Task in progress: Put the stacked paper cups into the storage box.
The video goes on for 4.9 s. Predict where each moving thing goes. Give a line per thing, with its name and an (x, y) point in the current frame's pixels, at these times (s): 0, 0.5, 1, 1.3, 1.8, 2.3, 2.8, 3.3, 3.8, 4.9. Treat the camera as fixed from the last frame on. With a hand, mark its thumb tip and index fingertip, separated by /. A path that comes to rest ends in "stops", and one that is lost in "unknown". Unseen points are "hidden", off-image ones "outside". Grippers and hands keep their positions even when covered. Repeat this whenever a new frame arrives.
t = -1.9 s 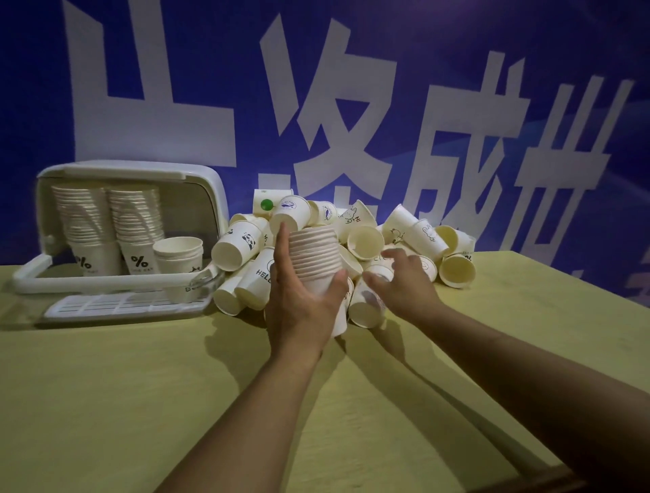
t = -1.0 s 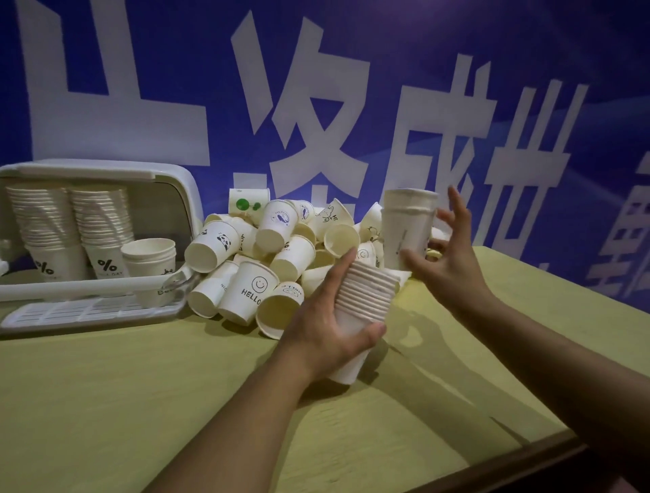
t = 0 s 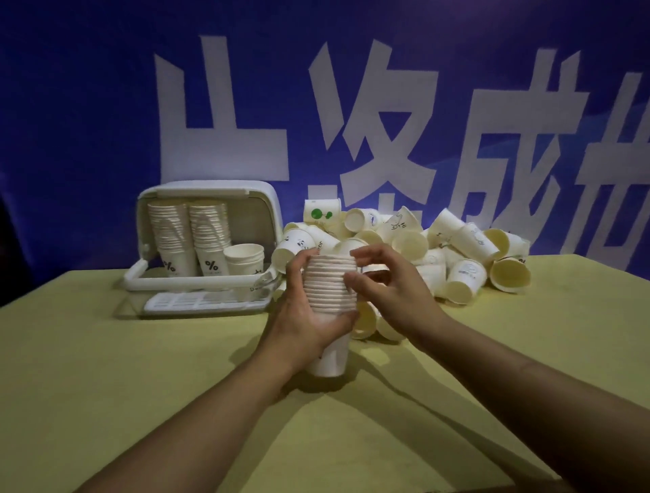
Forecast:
tall stack of white paper cups: (329, 315) (221, 213) (248, 247) stops
HELLO smiley paper cup: (322, 287) (322, 287) (322, 287) (322, 287) (322, 287) (324, 287) (315, 297) (290, 283) (292, 296) (299, 298)
HELLO smiley paper cup: (364, 318) (364, 318) (364, 318) (364, 318) (364, 318) (364, 318) (364, 318) (364, 318) (341, 321) (301, 267)
left hand: (357, 309)/(315, 248) (239, 209)/(183, 163) (258, 257)/(233, 215) (262, 258)/(232, 213) (286, 274)/(282, 262) (329, 302)/(315, 266) (324, 326)/(302, 258) (307, 303)/(277, 248) (306, 309)/(285, 255) (318, 312)/(283, 243)
right hand: (347, 270)/(352, 249) (287, 317)/(277, 303) (288, 316)/(276, 308) (287, 316)/(275, 311) (314, 286)/(307, 284) (348, 287)/(347, 276) (367, 275)/(375, 253) (359, 265)/(362, 253) (329, 327)/(330, 291) (330, 265)/(319, 254)

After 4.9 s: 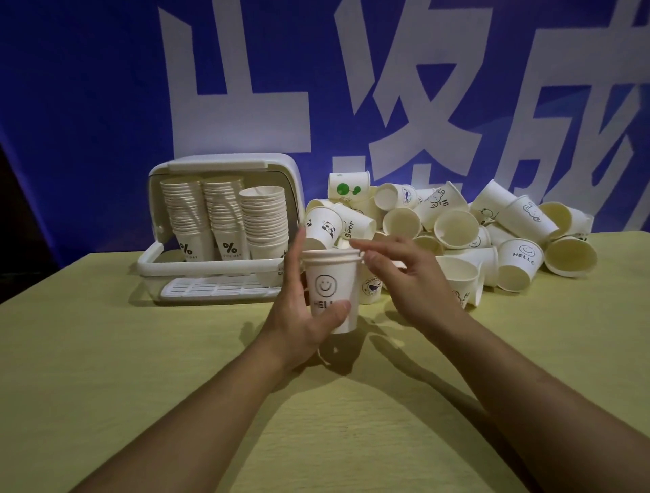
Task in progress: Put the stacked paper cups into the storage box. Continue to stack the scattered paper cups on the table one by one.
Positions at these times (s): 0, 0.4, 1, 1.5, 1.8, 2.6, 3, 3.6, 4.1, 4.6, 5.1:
tall stack of white paper cups: (265, 223) (265, 223) (265, 223) (265, 223) (265, 223) (265, 223) (265, 223) (265, 223) (269, 222) (279, 223) (274, 221)
HELLO smiley paper cup: (331, 292) (342, 303) (354, 307) (321, 290) (328, 294) (311, 234) (258, 137) (281, 183) (269, 183) hidden hidden
paper cup with rabbit drawing: (455, 282) (442, 295) (371, 263) hidden hidden hidden hidden hidden hidden hidden hidden
left hand: (352, 305)/(308, 223) (360, 315)/(336, 235) (368, 328)/(341, 238) (339, 296)/(306, 235) (342, 304)/(316, 242) (310, 233)/(272, 193) (260, 150)/(220, 115) (284, 202)/(257, 176) (268, 188)/(246, 172) (286, 209)/(275, 175) (284, 239)/(266, 176)
right hand: (364, 249)/(351, 235) (415, 287)/(433, 254) (351, 260)/(353, 233) (359, 279)/(393, 236) (367, 266)/(396, 225) (343, 279)/(345, 249) (326, 309)/(316, 305) stops

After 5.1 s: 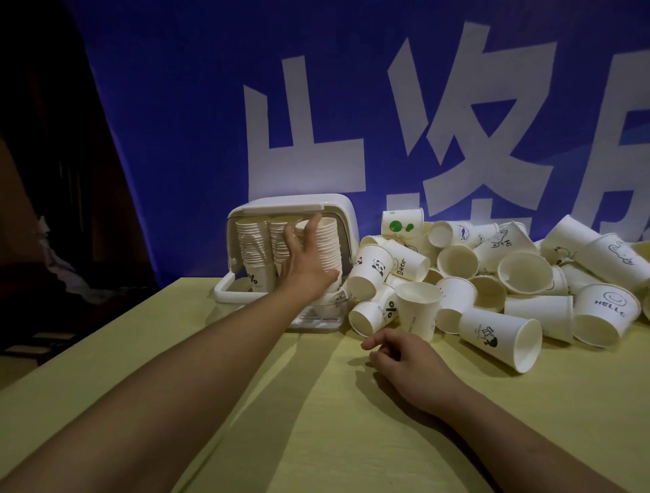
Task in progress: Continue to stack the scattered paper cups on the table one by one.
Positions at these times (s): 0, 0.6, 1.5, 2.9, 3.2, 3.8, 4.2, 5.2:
paper cup with blue whale logo: (417, 309) (417, 309) (417, 309) (390, 337) (396, 352) (380, 343) (347, 317) (351, 313)
paper cup with black cartoon figure: (500, 338) (500, 338) (500, 338) (453, 304) (428, 288) (385, 291) (348, 296) hidden
panda paper cup: (369, 272) (369, 272) (369, 272) (369, 272) (369, 272) (369, 272) (369, 272) (371, 255)
left hand: (335, 274)/(321, 217) (334, 261)/(312, 215) (394, 328)/(386, 295) (407, 363)/(392, 296) (413, 381)/(407, 306) (406, 357)/(369, 278) (371, 325)/(335, 283) (367, 323)/(334, 270)
right hand: (371, 350)/(362, 347) (370, 351)/(360, 348) (416, 313)/(444, 284) (436, 305)/(461, 270) (424, 289)/(460, 236) (408, 296)/(412, 266) (393, 322)/(383, 307) (366, 268)/(395, 224)

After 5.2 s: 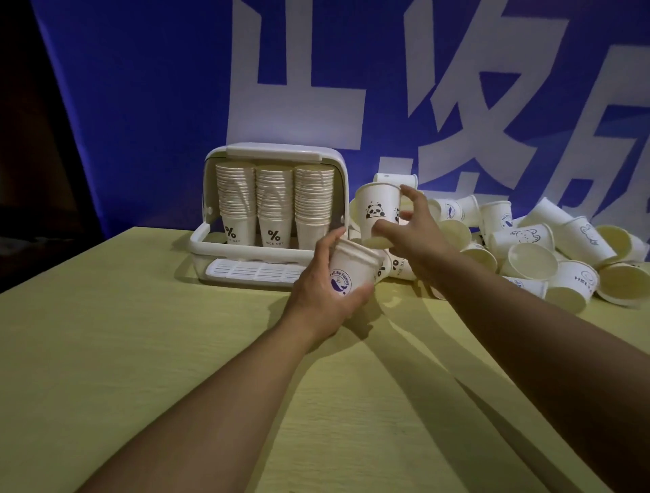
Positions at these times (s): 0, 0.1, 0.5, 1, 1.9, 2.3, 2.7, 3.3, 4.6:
paper cup with blue whale logo: (351, 272) (360, 275) (417, 282) (556, 302) (549, 310) (551, 314) (533, 302) (528, 299) (535, 304)
panda paper cup: (378, 213) (386, 214) (446, 252) hidden hidden hidden hidden hidden hidden
white paper cup with small print: (623, 284) (623, 284) (623, 284) (642, 281) (614, 246) (581, 252) (555, 263) hidden hidden
paper cup with dinosaur drawing: (584, 242) (584, 242) (584, 242) (584, 242) (584, 242) (584, 242) (584, 242) (573, 238) (557, 262)
left hand: (373, 282)/(342, 225) (384, 290)/(348, 220) (451, 294)/(417, 219) (609, 323)/(576, 249) (597, 322)/(567, 249) (604, 327)/(560, 241) (578, 308)/(540, 243) (569, 300)/(531, 238) (582, 315)/(547, 241)
right hand: (370, 227)/(400, 185) (377, 233)/(409, 186) (470, 266)/(459, 248) (601, 283)/(621, 269) (626, 259)/outside (597, 271)/(614, 219) (608, 270)/(603, 247) (558, 259)/(577, 215) (621, 256)/(607, 256)

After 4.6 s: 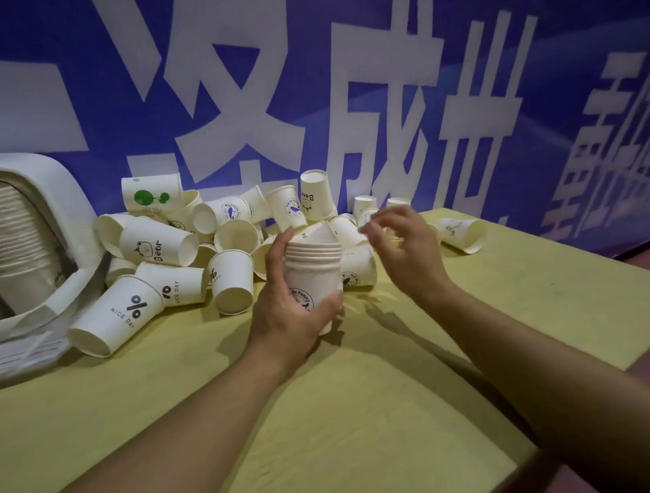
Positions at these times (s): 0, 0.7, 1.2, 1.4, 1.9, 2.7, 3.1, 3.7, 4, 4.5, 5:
paper cup with blue whale logo: (311, 293) (324, 290) (323, 296) (327, 303) (339, 311) (327, 304) (319, 296) (325, 299) (336, 308) (333, 309) (315, 296)
paper cup with puppy drawing: (462, 235) (459, 230) (425, 261) (404, 260) (367, 219) (333, 220) (323, 240) hidden hidden hidden hidden
percent sign NICE DAY paper cup: hidden (427, 237) (394, 267) (382, 273) (382, 273) (382, 273) (374, 274) (389, 227) (375, 209) (345, 216) (315, 229)
left hand: (345, 294)/(294, 226) (352, 297)/(309, 223) (353, 301)/(309, 225) (359, 311)/(319, 231) (368, 321)/(339, 237) (358, 303)/(308, 222) (349, 297)/(302, 224) (357, 302)/(313, 225) (364, 315)/(329, 232) (365, 310)/(324, 227) (343, 290)/(290, 219)
right hand: (365, 224)/(358, 225) (425, 217)/(440, 216) (388, 244)/(396, 242) (393, 246)/(404, 242) (361, 231)/(389, 175) (352, 230)/(351, 198) (362, 247)/(359, 242) (376, 238)/(400, 186) (369, 225)/(402, 181) (359, 226)/(370, 181) (369, 228)/(369, 201)

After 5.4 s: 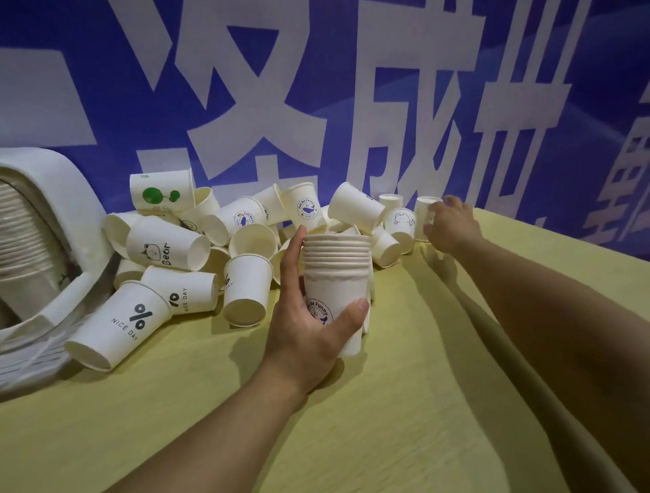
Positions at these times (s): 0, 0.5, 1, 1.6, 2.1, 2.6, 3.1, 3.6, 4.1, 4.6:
paper cup with blue whale logo: (334, 313) (337, 315) (353, 332) (339, 323) (343, 322) (346, 326) (346, 323) (355, 332) (328, 311) (326, 304)
percent sign NICE DAY paper cup: (428, 218) (442, 208) (383, 195) (336, 246) hidden hidden hidden hidden hidden hidden
paper cup with cartoon animal outline: (399, 229) (399, 229) (399, 229) (399, 229) (455, 241) (454, 241) (447, 229) (373, 214) (327, 225) hidden
left hand: (368, 304)/(306, 226) (371, 312)/(313, 224) (391, 336)/(345, 233) (376, 310)/(304, 222) (379, 318)/(319, 226) (384, 322)/(325, 227) (379, 321)/(323, 228) (396, 336)/(344, 232) (360, 302)/(292, 221) (355, 294)/(289, 224)
right hand: (427, 227)/(434, 200) (437, 206)/(443, 196) (399, 215)/(416, 182) (383, 236)/(365, 218) (449, 225)/(488, 205) (441, 237)/(475, 223) (433, 224)/(461, 205) (373, 229)/(416, 167) (394, 219)/(388, 207) (395, 215)/(395, 193)

